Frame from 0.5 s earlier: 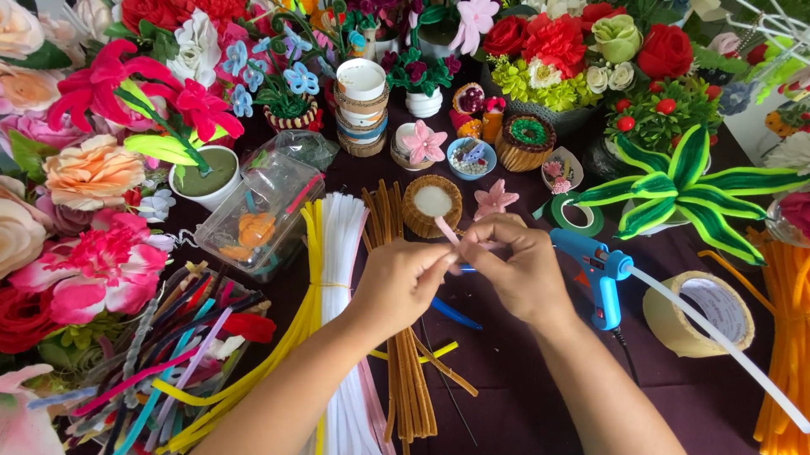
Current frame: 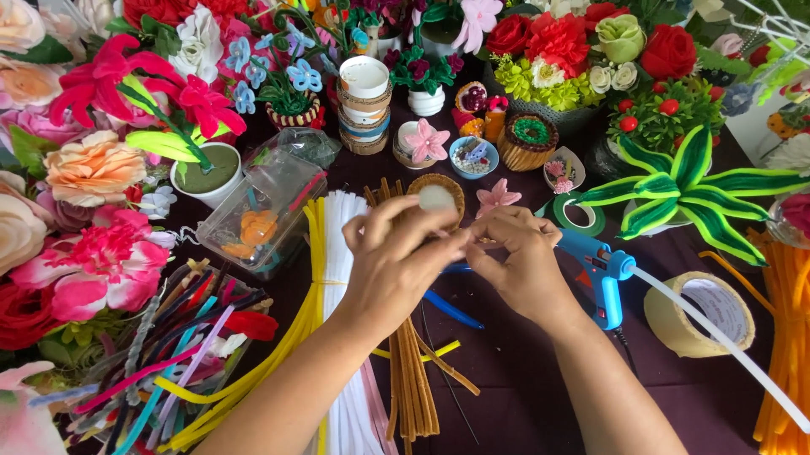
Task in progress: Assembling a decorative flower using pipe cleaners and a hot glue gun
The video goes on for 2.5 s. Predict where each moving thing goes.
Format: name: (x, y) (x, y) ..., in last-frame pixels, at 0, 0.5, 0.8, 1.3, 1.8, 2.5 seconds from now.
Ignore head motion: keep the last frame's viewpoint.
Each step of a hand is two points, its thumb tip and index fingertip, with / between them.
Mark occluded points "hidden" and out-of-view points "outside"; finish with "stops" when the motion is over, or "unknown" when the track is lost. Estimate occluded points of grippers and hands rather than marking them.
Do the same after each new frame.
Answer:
small folded pink pipe cleaner piece: (471, 238) (454, 269) (456, 259) (439, 233) (447, 240) (435, 233)
left hand: (458, 248)/(466, 237) (451, 258)/(445, 263) (454, 248)/(452, 252) (438, 229)/(435, 228) (450, 244)/(449, 230) (445, 241)/(440, 225)
right hand: (468, 250)/(471, 245) (460, 252)/(457, 253) (456, 236)/(446, 237) (432, 238)/(435, 222) (447, 237)/(447, 223) (445, 240)/(440, 224)

